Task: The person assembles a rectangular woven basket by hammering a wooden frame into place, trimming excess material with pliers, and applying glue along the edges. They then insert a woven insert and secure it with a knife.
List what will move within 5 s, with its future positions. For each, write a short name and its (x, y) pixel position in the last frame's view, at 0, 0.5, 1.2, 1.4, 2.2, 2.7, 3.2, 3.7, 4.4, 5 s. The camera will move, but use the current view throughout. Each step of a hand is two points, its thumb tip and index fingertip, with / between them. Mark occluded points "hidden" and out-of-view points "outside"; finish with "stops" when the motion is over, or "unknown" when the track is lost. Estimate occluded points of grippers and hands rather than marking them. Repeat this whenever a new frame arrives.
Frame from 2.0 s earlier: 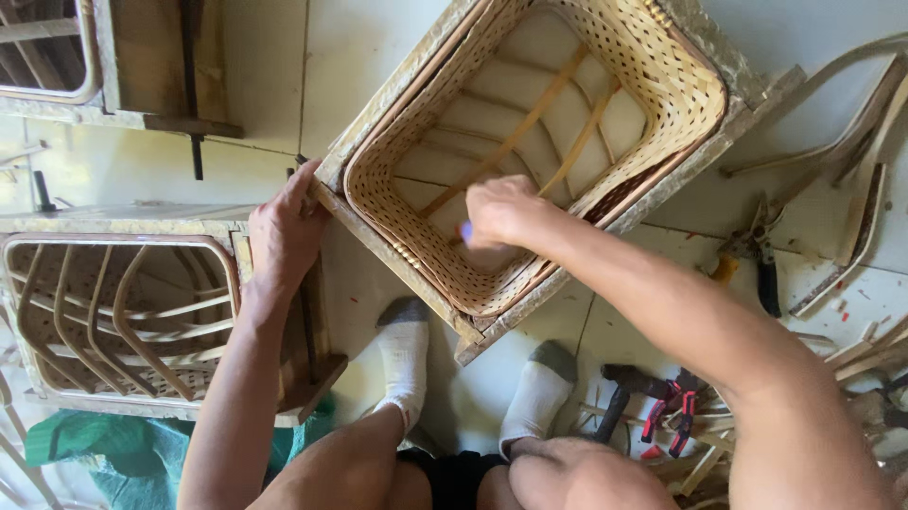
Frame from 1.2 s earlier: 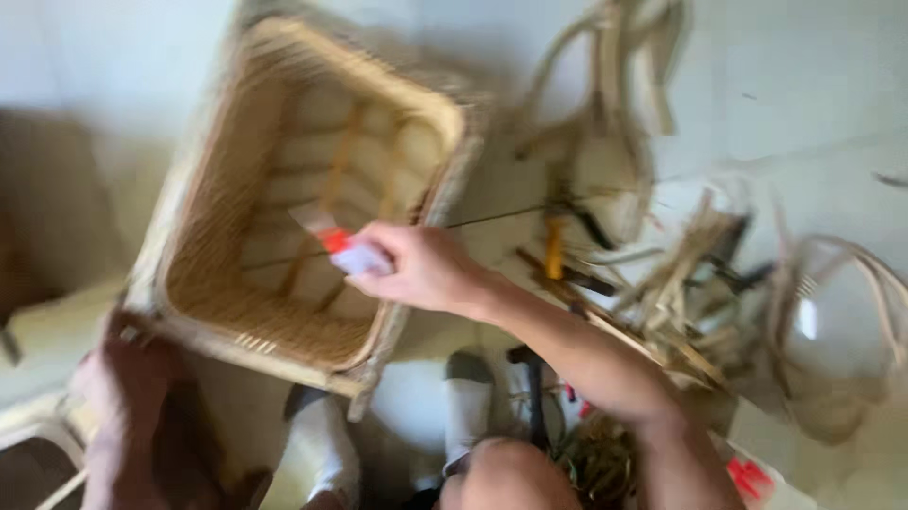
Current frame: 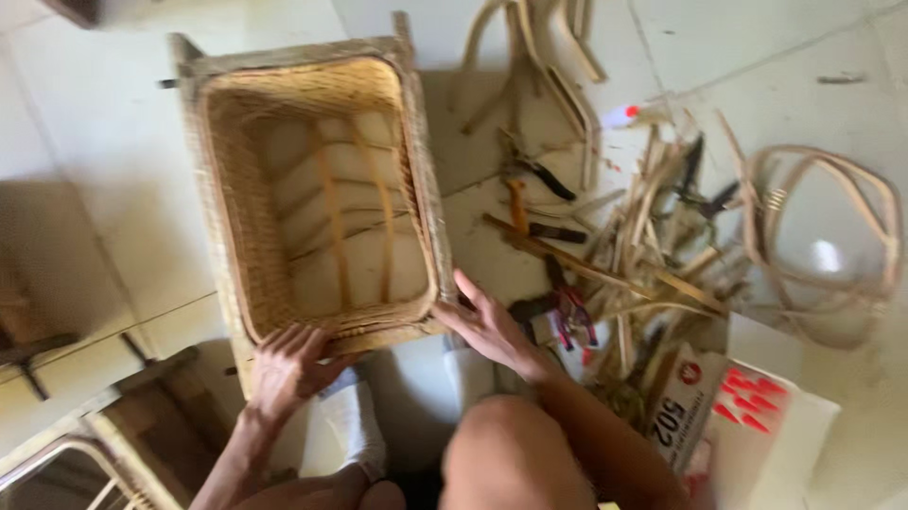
wooden frame holding a woven basket: (315, 201) (303, 206) (310, 198) (304, 190) (304, 190) (304, 190) (304, 190) (304, 190) (306, 183) (311, 196)
knife with dark blade and long wooden handle: (684, 191) (684, 191) (628, 292) (529, 345) (509, 310) (505, 328) (509, 333) (518, 332) (307, 390) (321, 399)
left hand: (353, 356)/(330, 339) (385, 358)/(363, 305) (397, 334)/(397, 286) (402, 324)/(396, 288) (395, 317)/(397, 279) (403, 320)/(401, 281) (402, 315)/(403, 282) (395, 317)/(402, 284) (186, 349)/(216, 312) (246, 333)/(214, 298)
right hand: (439, 311)/(453, 272) (641, 210)/(644, 202) (605, 302)/(598, 321) (509, 352)/(507, 328) (451, 323)/(439, 297) (463, 341)/(433, 304) (472, 323)/(473, 317) (464, 313)/(455, 274) (257, 408)/(252, 367) (274, 415)/(286, 371)

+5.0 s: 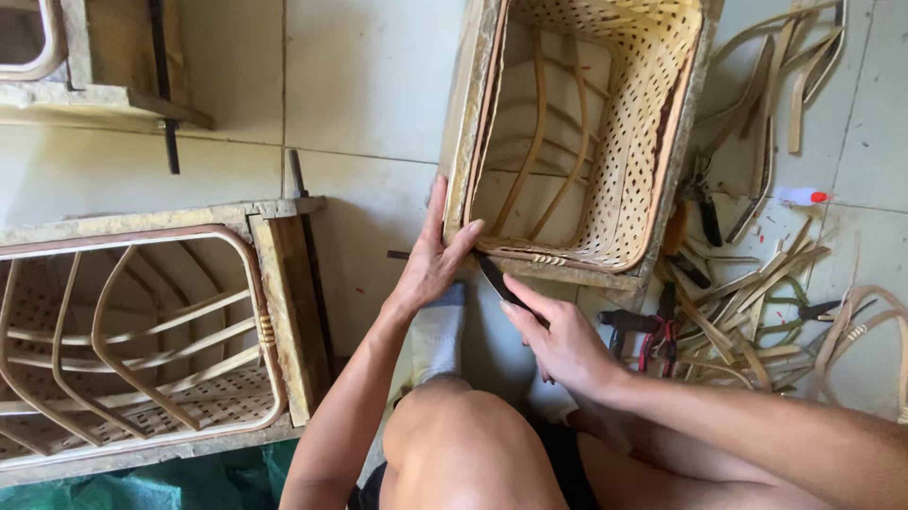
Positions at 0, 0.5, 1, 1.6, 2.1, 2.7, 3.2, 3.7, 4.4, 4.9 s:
knife with dark blade and long wooden handle: (539, 319) (609, 245) (604, 32) (458, 66) outside outside outside outside outside outside
left hand: (476, 227)/(439, 179) (488, 233)/(435, 179) (484, 206)/(466, 149) (486, 197)/(429, 145) (471, 196)/(436, 139) (486, 120)/(439, 58) (481, 122)/(441, 60) (472, 117)/(434, 60) (628, 28)/outside (624, 28)/outside
right hand: (509, 315)/(505, 279) (574, 249)/(572, 228) (544, 80)/(542, 73) (449, 42)/(463, 49) outside outside unknown

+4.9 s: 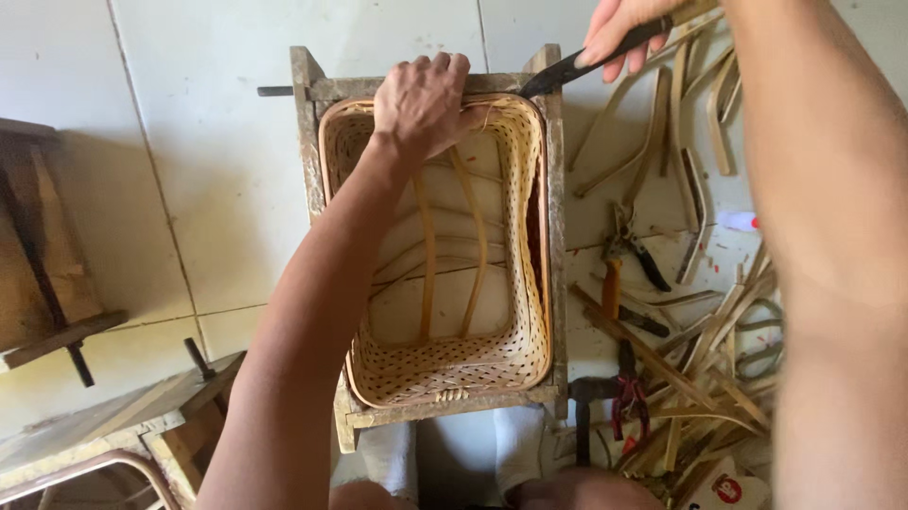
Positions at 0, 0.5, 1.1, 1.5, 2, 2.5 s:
wooden frame holding a woven basket: (440, 248) (427, 258) (427, 258) (427, 258) (427, 258) (434, 272)
knife with dark blade and long wooden handle: (631, 38) (650, 281) (637, 199) (645, 171) (628, 265) (629, 441)
left hand: (489, 111)/(445, 75) (529, 179)/(499, 145) (547, 247)/(516, 209) (545, 247)/(520, 206) (531, 257)/(523, 216) (359, 249)/(281, 208)
right hand: (585, 60)/(598, 63) (604, 227)/(599, 228) (580, 162)/(588, 177) (576, 149)/(590, 165) (589, 219)/(584, 225) (605, 421)/(597, 399)

